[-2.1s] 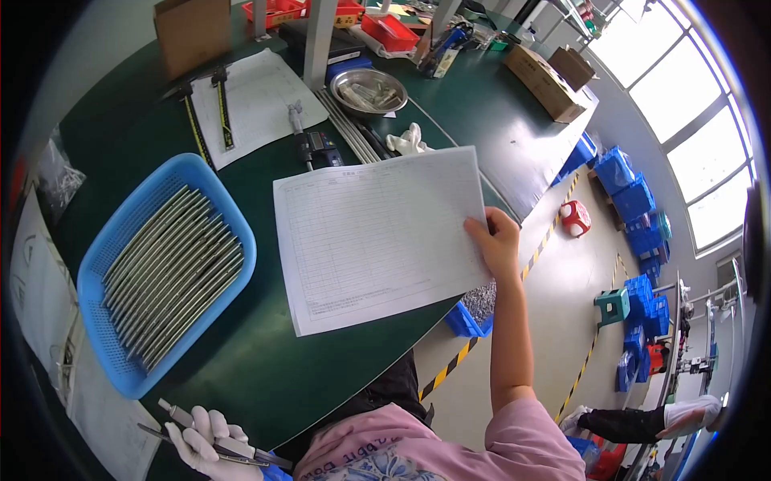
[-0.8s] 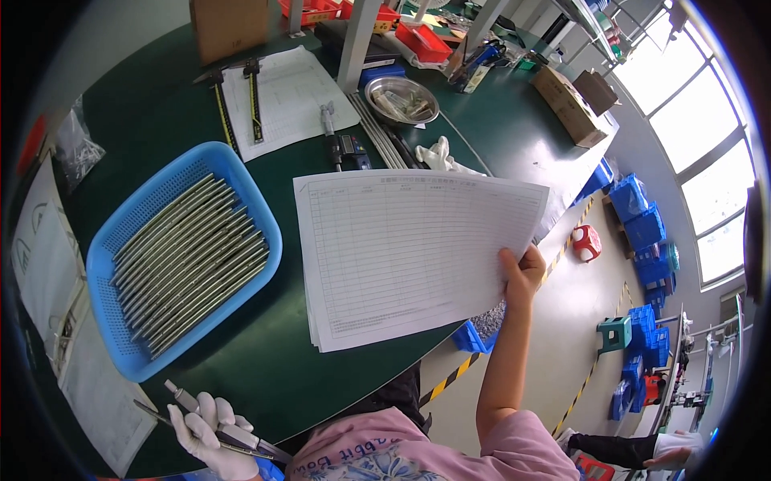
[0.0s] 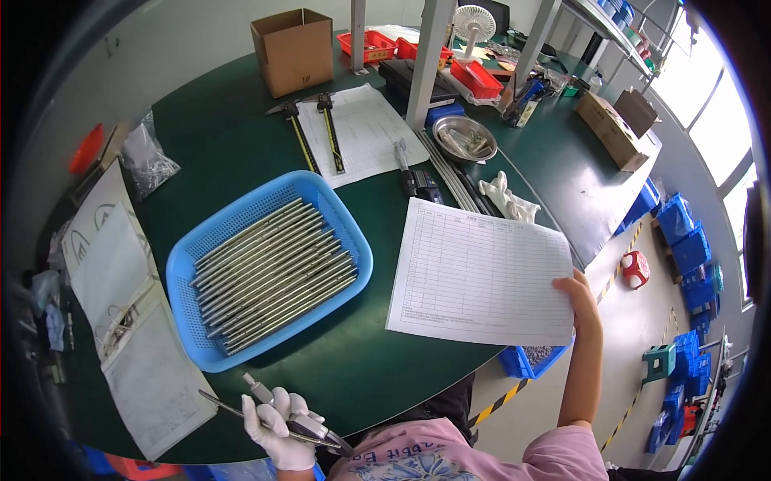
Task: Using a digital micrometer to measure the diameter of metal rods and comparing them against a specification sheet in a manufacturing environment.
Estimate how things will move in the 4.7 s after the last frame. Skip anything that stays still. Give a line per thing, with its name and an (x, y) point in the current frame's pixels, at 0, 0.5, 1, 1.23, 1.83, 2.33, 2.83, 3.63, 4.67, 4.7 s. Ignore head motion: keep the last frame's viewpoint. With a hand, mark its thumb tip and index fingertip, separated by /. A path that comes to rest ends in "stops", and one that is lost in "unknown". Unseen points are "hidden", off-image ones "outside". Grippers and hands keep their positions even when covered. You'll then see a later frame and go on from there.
stack of printed paper forms: (482, 274) (533, 160) (348, 76) (349, 98) (353, 102) (336, 116) (344, 145) stops
grey digital micrometer: (299, 421) (302, 423) (301, 426) (303, 425) (307, 425) (297, 422) (345, 406) (443, 358) (399, 377) (398, 377)
shiny metal rod: (267, 426) (275, 425) (269, 427) (271, 428) (273, 427) (270, 425) (283, 420) (311, 408) (339, 423) (339, 422)
right hand: (557, 282)/(550, 265) (621, 228)/(609, 204) (417, 113)/(410, 112) (376, 117)/(382, 109) (380, 117)/(389, 112) (340, 118)/(338, 134) (365, 386)/(356, 392) (461, 356)/(413, 350) (415, 327)/(376, 380) (415, 327)/(376, 380)

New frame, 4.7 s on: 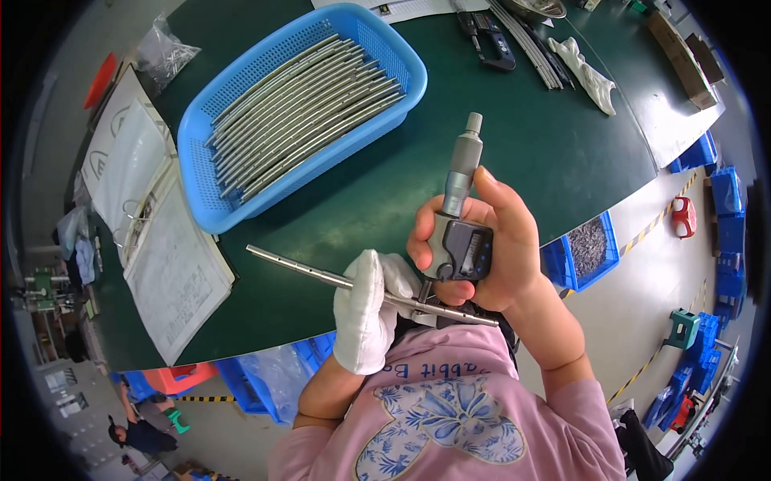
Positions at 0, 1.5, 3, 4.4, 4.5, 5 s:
grey digital micrometer: (454, 231) (436, 227) (439, 234) (445, 238) stops
shiny metal rod: (371, 291) (362, 295) (356, 300) stops
left hand: (358, 254)/(399, 291) (339, 262)/(376, 289) (357, 278)/(379, 296) (375, 287)/(384, 301) stops
right hand: (479, 167)/(425, 229) (461, 167)/(402, 231) (466, 172)/(406, 240) (467, 182)/(412, 253) (469, 179)/(415, 250) (470, 176)/(412, 245)

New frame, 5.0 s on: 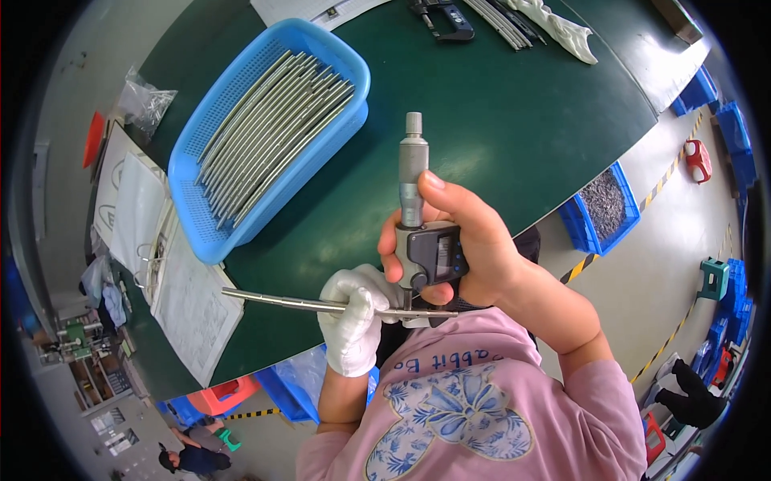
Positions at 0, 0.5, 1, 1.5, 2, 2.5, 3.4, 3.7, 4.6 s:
left hand: (360, 294)/(376, 303) (352, 291)/(369, 304) (351, 295)/(370, 306) stops

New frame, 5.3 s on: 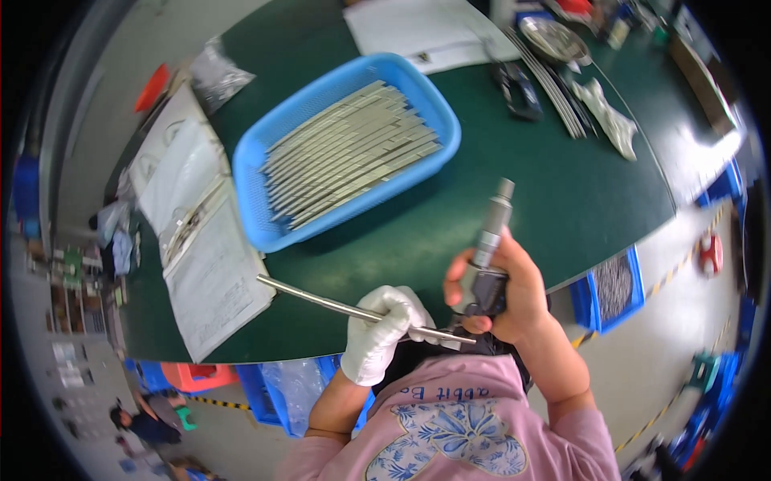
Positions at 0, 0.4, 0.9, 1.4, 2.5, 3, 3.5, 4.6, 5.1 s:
grey digital micrometer: (483, 272) (509, 254) (511, 257) (509, 255) (503, 260) (479, 272) (473, 276) stops
shiny metal rod: (365, 314) (216, 268) (241, 157) (262, 179) (267, 173) stops
shiny metal rod: hidden hidden hidden hidden (345, 271) (392, 316) (395, 325) (401, 323) (402, 328)
left hand: (405, 311)/(409, 322) (260, 253)/(284, 276) (267, 150)/(268, 179) (280, 171)/(265, 192) (291, 241)/(321, 244) (369, 298)/(385, 300) (371, 311)/(381, 313) (411, 326)/(418, 322) (409, 332)/(416, 326)
right hand: (507, 220)/(456, 270) (541, 212)/(497, 242) (539, 220)/(497, 250) (538, 221)/(497, 248) (531, 229)/(485, 251) (509, 216)/(452, 271) (506, 219)/(449, 275) (502, 222)/(446, 275) (503, 226)/(450, 283)

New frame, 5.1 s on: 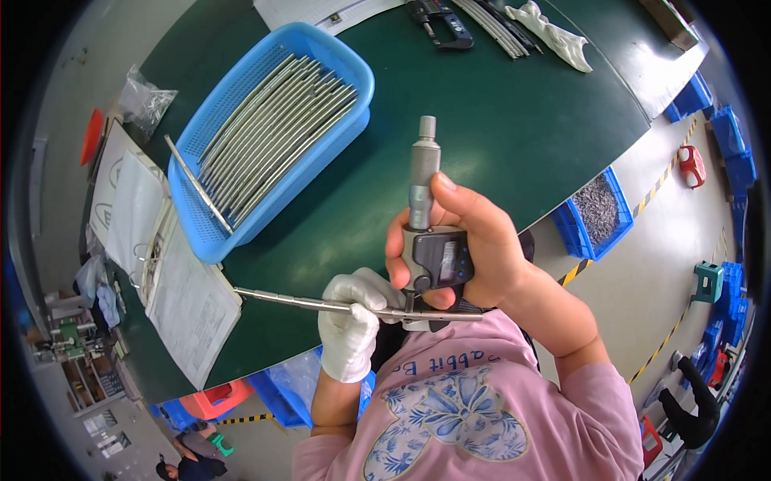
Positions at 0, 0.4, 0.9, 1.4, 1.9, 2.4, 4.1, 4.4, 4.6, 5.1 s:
grey digital micrometer: (425, 236) (430, 234) (427, 237) (438, 235) (436, 237) (437, 240) (443, 238) (449, 237) (448, 239) (442, 238)
shiny metal rod: (359, 309) (357, 308) (356, 310) (353, 308) (352, 310) (348, 313) (343, 308) (336, 308) (339, 309) (332, 311)
left hand: (364, 313)/(377, 303) (371, 311)/(380, 301) (362, 313)/(374, 303) (358, 310)/(372, 306) (352, 312)/(370, 307) (347, 315)/(366, 311) (353, 310)/(371, 306) (344, 310)/(365, 309) (338, 308)/(366, 309) (310, 285)/(348, 308)
right hand: (441, 170)/(395, 249) (449, 169)/(398, 245) (440, 172)/(398, 253) (456, 169)/(406, 252) (455, 171)/(407, 253) (452, 172)/(403, 259) (459, 172)/(407, 257) (465, 169)/(413, 258) (461, 174)/(413, 261) (459, 172)/(407, 254)

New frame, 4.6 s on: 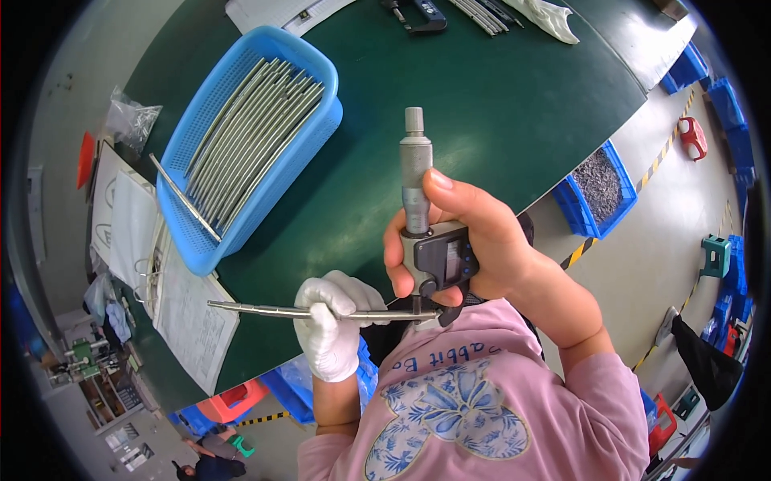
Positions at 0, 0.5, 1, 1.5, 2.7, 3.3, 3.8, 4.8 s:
grey digital micrometer: (424, 237) (420, 235) (417, 233) (417, 235) (425, 240) (456, 202) (451, 200) (430, 228)
shiny metal rod: (322, 314) (316, 315) (316, 316) (316, 316) (314, 316) (266, 341) (277, 326) (343, 296)
left hand: (319, 313)/(350, 311) (292, 291)/(333, 311) unknown
right hand: (432, 166)/(391, 261) (433, 163)/(385, 254) (425, 165)/(389, 257) (426, 165)/(386, 261) (430, 166)/(394, 265) (479, 132)/(424, 203) (476, 138)/(424, 199) (451, 152)/(393, 230)

